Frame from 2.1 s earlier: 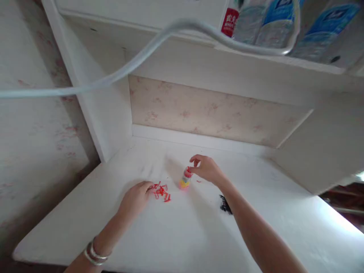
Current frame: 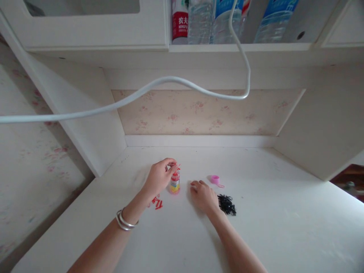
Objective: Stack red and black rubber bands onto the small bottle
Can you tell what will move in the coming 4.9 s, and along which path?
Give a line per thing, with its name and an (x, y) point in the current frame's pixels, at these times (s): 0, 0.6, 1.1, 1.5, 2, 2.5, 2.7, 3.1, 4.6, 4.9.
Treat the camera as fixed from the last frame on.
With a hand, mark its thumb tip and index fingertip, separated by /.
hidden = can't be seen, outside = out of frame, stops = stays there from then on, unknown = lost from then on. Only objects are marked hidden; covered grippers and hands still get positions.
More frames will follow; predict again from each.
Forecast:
bunch of red rubber bands: (157, 202) (157, 202) (157, 202) (157, 202) (157, 202) (157, 202) (155, 198) (153, 197) (149, 200) (149, 200)
left hand: (176, 166)/(176, 164) (176, 170)/(178, 173) (170, 167)/(173, 170) (148, 192)/(150, 193) (139, 201)/(143, 200) (146, 201)/(146, 200) (146, 200)/(147, 201) (140, 198)/(144, 201) (172, 172)/(174, 165) (149, 189)/(150, 185)
right hand: (194, 188)/(191, 185) (194, 188)/(193, 190) (192, 184)/(190, 186) (180, 170)/(177, 172) (178, 169)/(175, 171) (176, 200)/(174, 204) (164, 212)/(163, 208) (157, 203)/(158, 207) (177, 171)/(174, 175) (175, 175)/(174, 172)

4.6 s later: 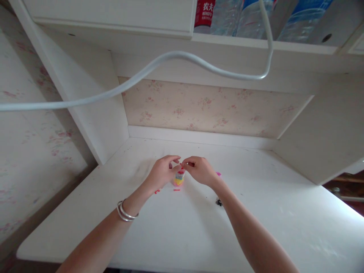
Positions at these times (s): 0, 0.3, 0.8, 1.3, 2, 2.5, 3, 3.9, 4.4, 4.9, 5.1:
bunch of red rubber bands: (157, 191) (157, 191) (154, 188) (157, 186) (169, 168) (184, 168) (186, 169) (180, 172) (176, 174) (176, 171) (175, 171)
left hand: (180, 165)/(181, 158) (155, 180)/(156, 176) (147, 191)/(148, 192) (155, 188)/(156, 190) (164, 167)/(165, 171) (176, 161)/(181, 166) (181, 166)/(183, 169) (181, 168)/(182, 173) (177, 176)/(179, 177) (177, 173)/(179, 173) (176, 170)/(180, 172)
right hand: (185, 165)/(181, 168) (182, 168)/(181, 166) (182, 171)/(183, 164) (176, 166)/(177, 166) (193, 168)/(192, 171) (190, 187)/(191, 178) (180, 180)/(180, 174) (178, 180)/(178, 176) (179, 197)/(181, 192) (184, 189)/(181, 193) (191, 178)/(188, 180)

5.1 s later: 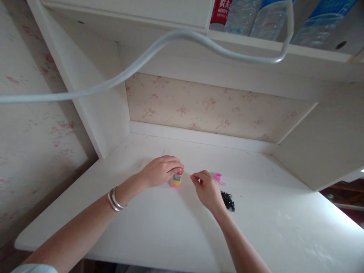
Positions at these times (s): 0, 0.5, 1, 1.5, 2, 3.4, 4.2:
bunch of black rubber bands: (228, 201) (228, 201) (228, 201) (228, 201) (228, 201) (227, 199) (216, 194)
left hand: (181, 169)/(183, 171) (147, 180)/(148, 179) (158, 183)/(156, 184) (160, 174)/(161, 177) (179, 164)/(179, 168) (182, 176)/(176, 156) (181, 189)/(182, 175)
right hand: (193, 177)/(191, 179) (187, 165)/(184, 168) (180, 169)/(178, 167) (183, 166)/(179, 167) (196, 158)/(193, 159) (227, 190)/(225, 192) (219, 195)/(219, 196)

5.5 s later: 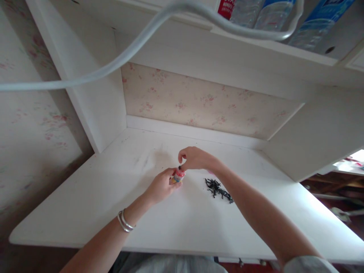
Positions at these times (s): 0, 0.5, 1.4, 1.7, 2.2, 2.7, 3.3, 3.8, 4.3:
left hand: (181, 184)/(182, 174) (181, 184)/(181, 174) (181, 185)/(174, 165) (200, 208)/(202, 205) (218, 195)/(213, 189) (206, 191)/(210, 190) (190, 199)/(193, 201) (176, 187)/(178, 188) (167, 177)/(170, 179)
right hand: (182, 171)/(181, 166) (182, 173)/(176, 161) (236, 202)/(233, 192) (234, 201)/(229, 193) (238, 192)/(235, 194) (203, 168)/(199, 170) (185, 168)/(185, 168) (182, 171)/(179, 170) (181, 168)/(179, 166)

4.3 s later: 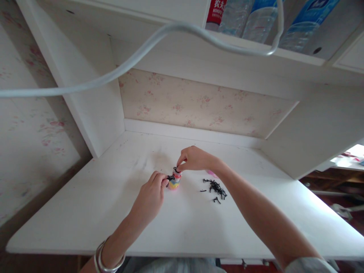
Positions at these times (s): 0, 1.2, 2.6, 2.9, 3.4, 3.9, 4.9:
bunch of black rubber bands: (217, 189) (217, 189) (217, 189) (217, 189) (214, 185) (216, 188) (221, 197)
left hand: (165, 179)/(168, 181) (174, 165)/(176, 168) (174, 174)/(181, 176) (182, 182)/(177, 178) (177, 168)/(176, 175) (177, 168)/(175, 172) (184, 181)/(182, 172)
right hand: (178, 169)/(177, 168) (181, 186)/(184, 162) (179, 185)/(178, 173) (208, 192)/(208, 183) (215, 185)/(212, 185) (217, 182)/(215, 185) (191, 170)/(189, 173)

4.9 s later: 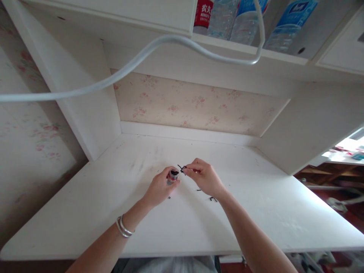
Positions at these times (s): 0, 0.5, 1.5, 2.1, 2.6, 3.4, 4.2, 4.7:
left hand: (179, 181)/(178, 172) (177, 181)/(172, 168) (175, 179)/(175, 169) (175, 180)/(172, 167) (174, 178)/(172, 167) (170, 175)/(167, 165) (161, 170)/(163, 167) (201, 204)/(202, 203)
right hand: (185, 170)/(184, 173) (173, 173)/(173, 174) (178, 171)/(174, 171) (174, 177)/(167, 170) (184, 164)/(182, 163) (185, 179)/(182, 182) (185, 173)/(181, 176) (230, 205)/(228, 203)

